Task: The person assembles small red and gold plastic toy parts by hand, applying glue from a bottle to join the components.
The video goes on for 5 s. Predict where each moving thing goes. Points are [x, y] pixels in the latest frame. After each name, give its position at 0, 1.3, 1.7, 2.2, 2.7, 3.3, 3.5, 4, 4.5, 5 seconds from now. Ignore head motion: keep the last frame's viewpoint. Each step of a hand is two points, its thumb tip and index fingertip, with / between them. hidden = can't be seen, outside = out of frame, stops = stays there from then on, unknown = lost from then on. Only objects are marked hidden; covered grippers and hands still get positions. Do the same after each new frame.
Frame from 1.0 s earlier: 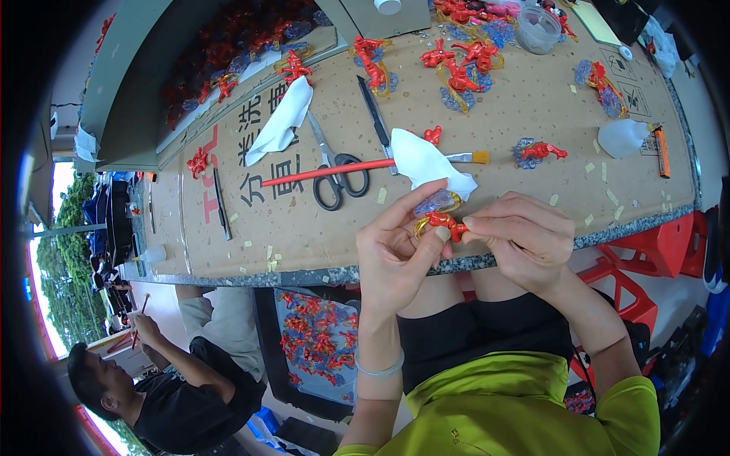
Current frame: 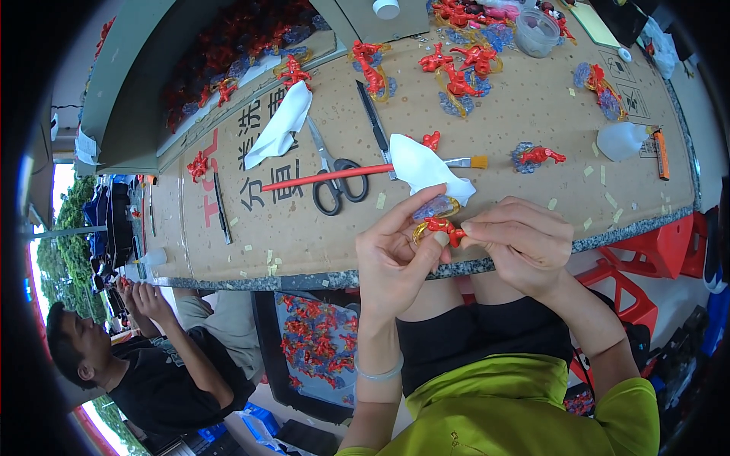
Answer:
red and gold toy figurine with blue base: [438, 221] [426, 267] [423, 258] [433, 258] [493, 215] [490, 232] [488, 223] [491, 223] [508, 207] [501, 203]
left hand: [441, 235]/[437, 189] [423, 277]/[420, 244] [422, 273]/[428, 243] [430, 270]/[439, 244] [486, 232]/[502, 203] [486, 242]/[500, 212] [486, 238]/[501, 208] [487, 238]/[501, 208] [505, 225]/[515, 198] [504, 219]/[504, 201]

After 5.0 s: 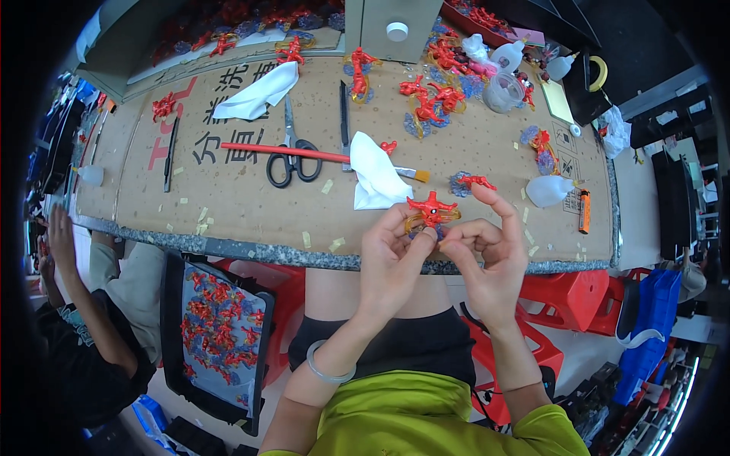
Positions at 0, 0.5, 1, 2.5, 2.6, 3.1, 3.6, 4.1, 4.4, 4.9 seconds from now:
red and gold toy figurine with blue base: [432, 213] [431, 216] [435, 220] [432, 228] [428, 229] [490, 216] [554, 2] outside stops
left hand: [432, 228]/[435, 212] [436, 232]/[434, 204] [432, 233]/[434, 210] [409, 232]/[400, 197] [406, 233]/[397, 198] [442, 261]/[404, 198] [360, 247]/[343, 222] [363, 246]/[356, 224] [360, 230]/[351, 204] [371, 221]/[363, 194]
right hand: [448, 244]/[476, 192] [453, 221]/[463, 203] [457, 222]/[471, 200] [452, 238]/[458, 198] [455, 236]/[460, 211] [524, 215]/[529, 207] [561, 1]/[564, 4] [591, 1]/[591, 2] [657, 181]/[658, 162] [570, 225]/[552, 218]

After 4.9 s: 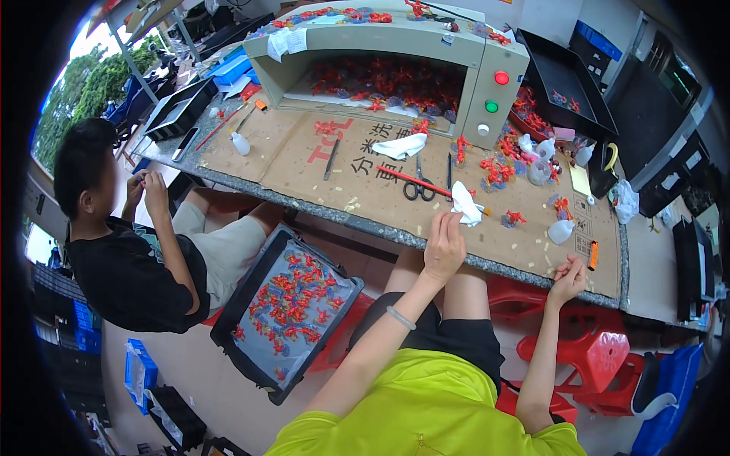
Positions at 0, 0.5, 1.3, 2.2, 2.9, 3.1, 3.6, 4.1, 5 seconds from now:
red and gold toy figurine with blue base: hidden hidden hidden [480, 237] [464, 236] [467, 241] [475, 244] [481, 246] [434, 233]
red-handled paintbrush: [433, 188] [433, 188] [433, 188] [433, 188] [433, 188] [433, 188] [433, 188] [433, 188] [468, 165]
left hand: [456, 233]/[457, 212] [433, 191]/[435, 172] [429, 72]/[429, 66] [482, 244]/[477, 236] [463, 240]/[465, 237] [451, 226]/[465, 234] [452, 225]/[468, 239] [463, 234]/[476, 238] [428, 234]/[440, 233]
right hand: [581, 260]/[569, 257] [575, 258]/[563, 258] [567, 265]/[556, 269] [496, 234]/[494, 229] [484, 227]/[475, 232] [484, 230]/[477, 232] [489, 232]/[482, 235] [492, 233]/[487, 230] [505, 181]/[499, 171]

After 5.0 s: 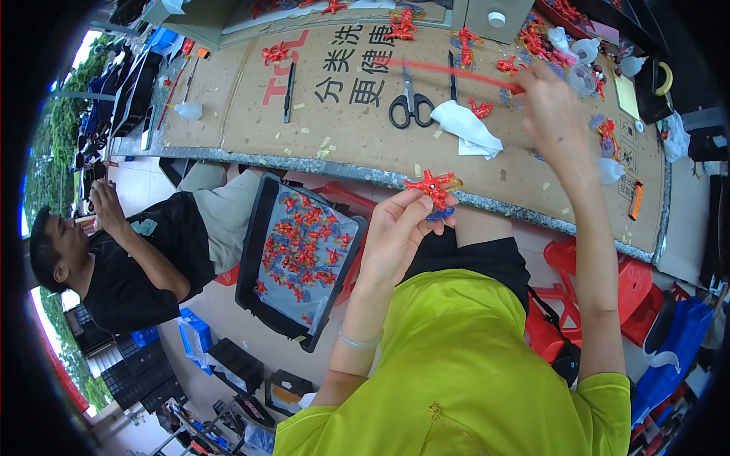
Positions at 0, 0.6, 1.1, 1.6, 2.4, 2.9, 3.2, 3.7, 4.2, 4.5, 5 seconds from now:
red and gold toy figurine with blue base: [435, 192] [449, 207] [451, 211] [448, 203] [463, 206] [487, 203] [492, 197] [516, 195] [514, 189] [512, 189] [507, 188]
red-handled paintbrush: [479, 78] [560, 142] [560, 157] [458, 106] [438, 114] stops
white plastic glue bottle: [610, 171] [610, 171] [610, 171] [610, 171] [610, 171] [610, 171] [610, 171] [608, 173] [583, 227] stops
left hand: [426, 196]/[444, 188] [441, 210]/[451, 207] [442, 212]/[452, 207] [440, 206]/[454, 201] [441, 197]/[457, 176] [474, 231]/[478, 177] [486, 221]/[486, 168] [509, 218]/[506, 169] [507, 214]/[505, 167] unknown
right hand: [537, 102]/[528, 87] [494, 168]/[500, 158] [494, 183]/[502, 173] [494, 156]/[482, 134] [486, 193]/[480, 182] [519, 191]/[516, 176] [609, 221]/[629, 209] [602, 170]/[613, 158] [574, 241]/[576, 211] [571, 239]/[574, 217] [573, 236]/[574, 217]

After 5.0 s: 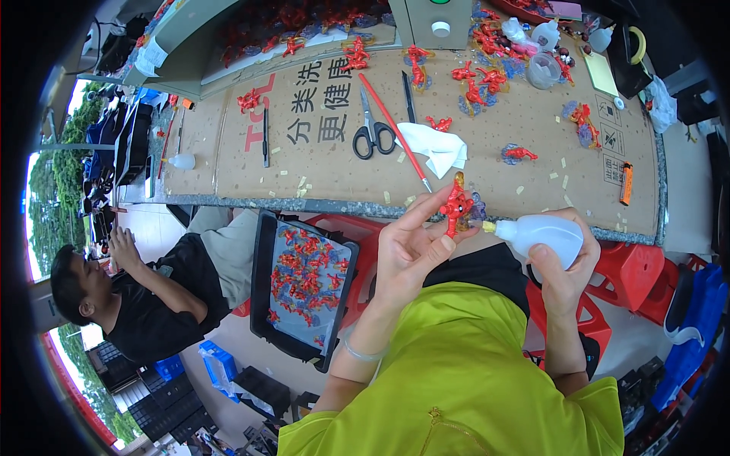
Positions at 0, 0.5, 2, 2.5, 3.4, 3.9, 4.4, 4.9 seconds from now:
red and gold toy figurine with blue base: [460, 206] [456, 206] [437, 220] [452, 242] [430, 248] [438, 261] [449, 245] [427, 232]
white plastic glue bottle: [543, 237] [534, 243] [573, 171] stops
left hand: [458, 238]/[452, 184] [453, 239]/[448, 185] [415, 206]/[440, 188] [450, 256]/[436, 219] [431, 247]/[437, 237] [443, 274]/[449, 244] [451, 256]/[456, 241] [433, 247]/[441, 231]
right hand: [535, 245]/[541, 222] [517, 255]/[532, 226] [597, 180]/[614, 164] [474, 230]/[466, 216] [462, 241]/[463, 230] [474, 266]/[464, 263] [476, 252]/[471, 249] [462, 240]/[451, 235]

